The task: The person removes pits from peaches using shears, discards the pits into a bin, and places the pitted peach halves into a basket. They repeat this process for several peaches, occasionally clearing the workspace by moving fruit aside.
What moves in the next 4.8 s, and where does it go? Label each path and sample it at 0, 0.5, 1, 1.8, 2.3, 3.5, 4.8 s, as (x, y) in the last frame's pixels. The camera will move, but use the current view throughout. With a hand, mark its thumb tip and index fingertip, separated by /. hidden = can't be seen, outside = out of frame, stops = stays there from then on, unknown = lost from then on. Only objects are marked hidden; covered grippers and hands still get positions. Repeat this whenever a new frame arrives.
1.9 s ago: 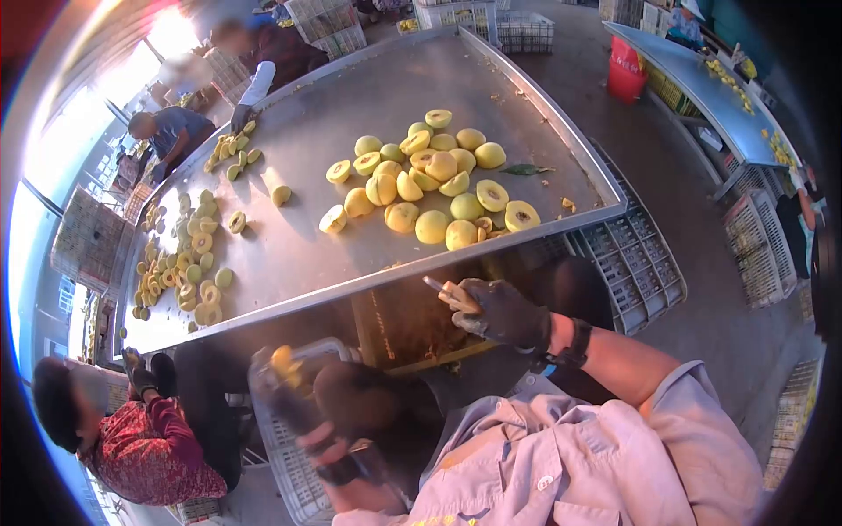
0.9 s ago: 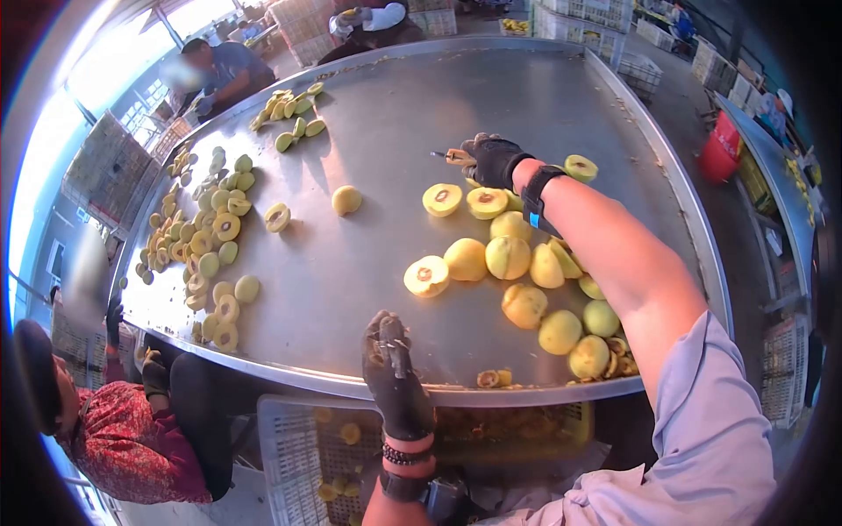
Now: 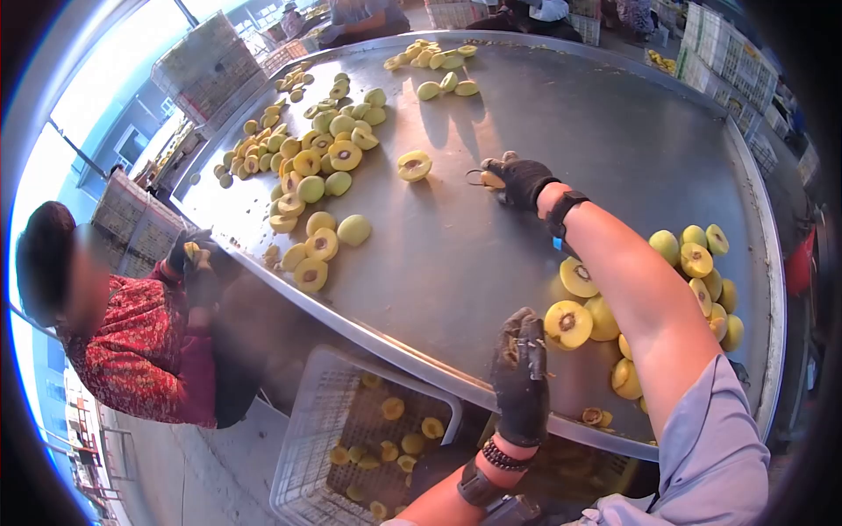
wooden-handled pitting shears: (492, 176) (577, 258) (679, 409) (631, 516) (619, 512) (602, 500) (653, 481)
yellow peach half: (493, 176) (549, 304) (637, 434) outside (610, 497) (603, 502) (626, 491)
left hand: (533, 330)/(533, 314) (496, 340)/(513, 312) (634, 469)/(653, 429) outside/(637, 504) (609, 500)/(610, 467) (613, 487)/(615, 470) (633, 496)/(628, 474)
right hand: (503, 194)/(489, 165) (576, 297)/(549, 287) (652, 438)/(665, 412) outside/(637, 516) outside/(622, 513) (589, 524)/(597, 503) (633, 497)/(648, 478)

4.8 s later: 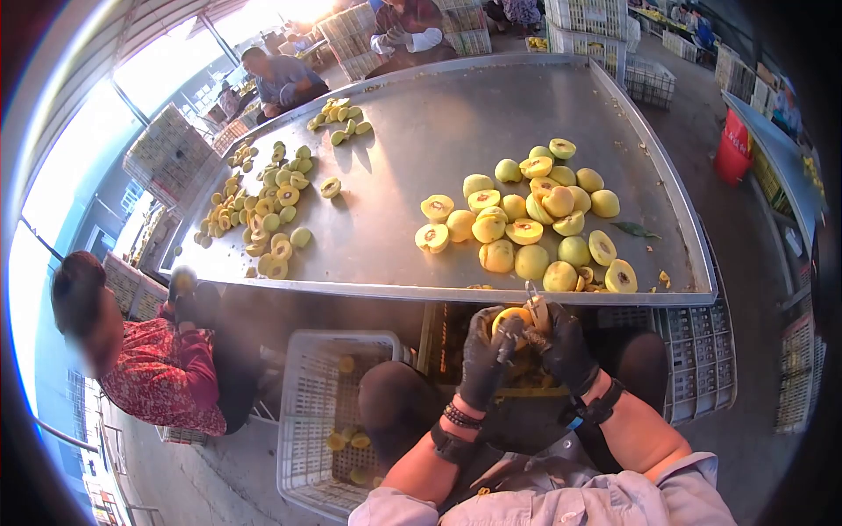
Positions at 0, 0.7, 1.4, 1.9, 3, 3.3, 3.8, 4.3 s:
wooden-handled pitting shears: (537, 312) (519, 335) (512, 342) (515, 341) (514, 357) (529, 358) (524, 363) (516, 356)
yellow peach half: (512, 325) (503, 324) (500, 325) (501, 326) (507, 336) (513, 334) (511, 336) (317, 333)
left hand: (514, 321)/(506, 310) (481, 319)/(493, 301) (483, 322)/(491, 307) (484, 319)/(490, 307) (499, 327)/(498, 320) (504, 320)/(504, 316) (502, 326)/(506, 317) (308, 320)/(286, 312)
right hand: (526, 331)/(530, 310) (519, 358)/(528, 336) (515, 369)/(516, 345) (516, 362)/(521, 340) (509, 382)/(513, 362) (523, 383)/(522, 381) (519, 385)/(519, 387) (514, 376)/(517, 360)

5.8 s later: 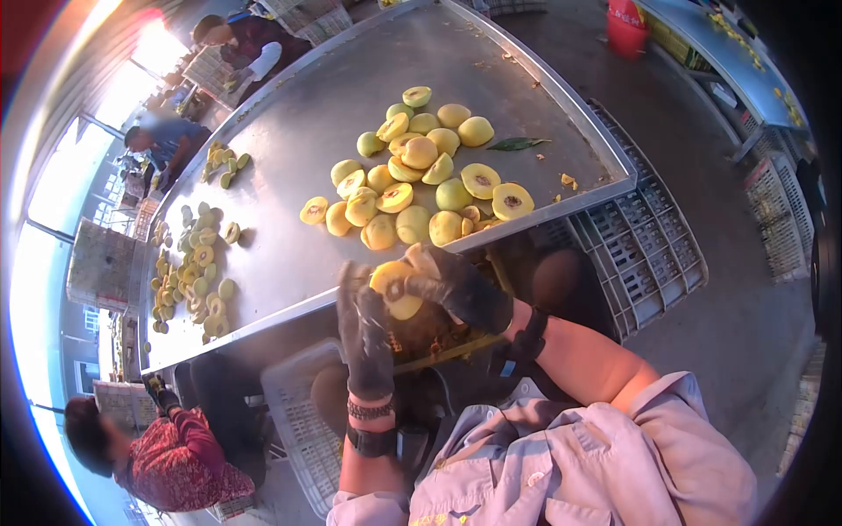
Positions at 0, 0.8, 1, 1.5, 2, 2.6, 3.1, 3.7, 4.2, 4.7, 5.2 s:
wooden-handled pitting shears: (421, 260) (427, 319) (422, 324) (413, 319) (416, 329) (425, 331) (426, 332) (428, 336) (430, 339) (432, 344) (443, 336)
yellow peach half: (396, 287) (404, 310) (404, 315) (400, 307) (401, 317) (405, 316) (405, 315) (412, 317) (415, 316) (420, 320) (379, 323)
left hand: (389, 303)/(363, 267) (377, 316)/(387, 300) (382, 319)/(387, 303) (379, 312)/(382, 298) (381, 320)/(383, 310) (384, 318)/(389, 310) (395, 313)/(392, 308) (391, 317)/(395, 305) (400, 318)/(405, 310) (398, 319)/(414, 312) (345, 330)/(362, 318)
right hand: (408, 283)/(403, 265) (437, 326)/(432, 313) (434, 331)/(428, 320) (427, 316)/(424, 309) (438, 351)/(425, 322) (438, 349)/(430, 331) (438, 351)/(432, 330) (435, 355)/(437, 342) (433, 363)/(437, 365) (430, 367)/(441, 368) (438, 349)/(436, 335)

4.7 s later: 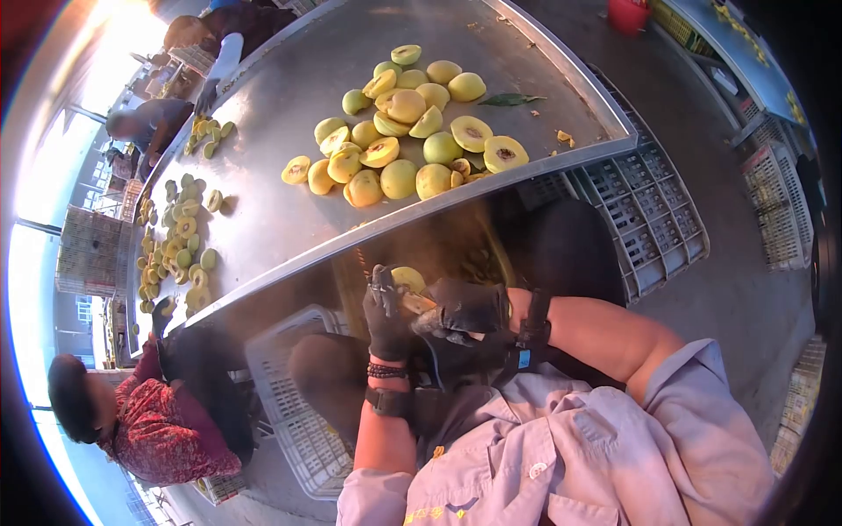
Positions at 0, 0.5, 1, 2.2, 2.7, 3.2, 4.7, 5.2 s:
wooden-handled pitting shears: (418, 304) (431, 297) hidden (422, 252) (400, 270) (366, 299) (417, 320) (419, 325)
yellow peach half: (407, 281) (362, 287) hidden hidden hidden hidden hidden hidden
yellow peach half: (345, 163) (345, 163) (345, 163) (309, 181) (276, 311) (326, 306) (383, 311) (389, 310)
left hand: (381, 277)/(399, 271) (325, 291)/(344, 279) (190, 378)/(180, 359) (322, 179)/(300, 188) (291, 336)/(254, 311) (365, 308)/(295, 283) (349, 314)/(362, 293) (360, 304)/(372, 291)
right hand: (416, 330)/(428, 331) (426, 312)/(423, 297) (456, 317)/(453, 308) (415, 272)/(415, 244) (291, 301)/(288, 293) (370, 316)/(355, 281) (435, 342)/(418, 315) (431, 345)/(418, 319)

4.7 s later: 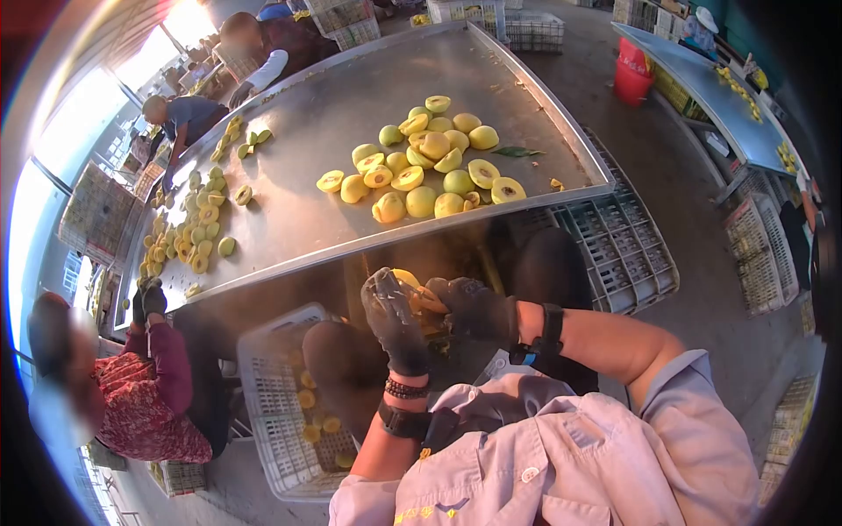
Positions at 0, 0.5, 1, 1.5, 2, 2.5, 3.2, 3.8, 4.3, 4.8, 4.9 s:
wooden-handled pitting shears: (429, 301) (428, 309) (418, 299) (423, 290) (423, 298) (438, 307) (455, 317) (414, 287) (417, 308) (420, 326) (419, 325)
white plastic basket: (297, 405) (297, 405) (297, 405) (297, 405) (297, 405) (297, 405) (303, 406) (309, 400) (308, 379) (290, 327) (288, 326)
yellow peach half: (405, 285) (408, 289) (405, 286) (417, 281) (414, 290) (262, 299) hidden hidden hidden hidden hidden
left hand: (380, 280)/(389, 271) (388, 277)/(395, 274) (394, 279)/(391, 268) (405, 270)/(410, 272) (395, 280)/(390, 274) (253, 301)/(250, 290) (361, 416)/(347, 406) (315, 432)/(295, 431) (309, 462)/(313, 462) (274, 372)/(280, 370) (245, 374)/(249, 365)
right hand: (441, 321)/(430, 297) (437, 326)/(428, 305) (414, 313)/(418, 316) (416, 304)/(425, 308) (417, 312)/(421, 315) (450, 319)/(454, 312) (457, 327)/(461, 317) (413, 302)/(411, 290) (423, 335)/(427, 325) (431, 330)/(430, 328) (434, 331)/(432, 327)

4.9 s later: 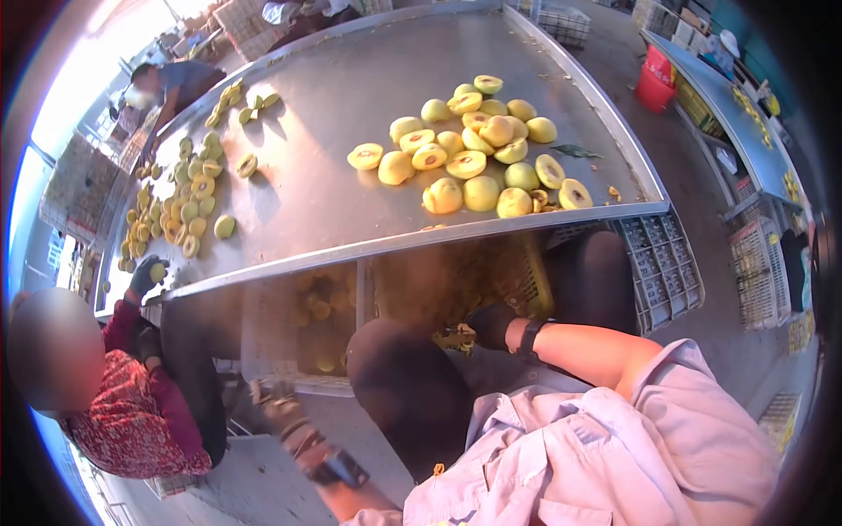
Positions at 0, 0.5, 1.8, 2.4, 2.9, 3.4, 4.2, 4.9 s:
wooden-handled pitting shears: (464, 330) (588, 245) hidden (495, 258) (499, 270) (507, 283) (564, 169) (575, 162)
yellow peach half: (550, 171) (550, 171) (458, 249) (455, 253) (466, 259) (468, 263) hidden hidden
right hand: (481, 337)/(478, 332) (593, 270)/(591, 240) (468, 235)/(465, 200) (496, 281)/(498, 252) (506, 289)/(500, 270) (506, 303)/(505, 302) (563, 194)/(566, 169) (569, 183)/(565, 169)

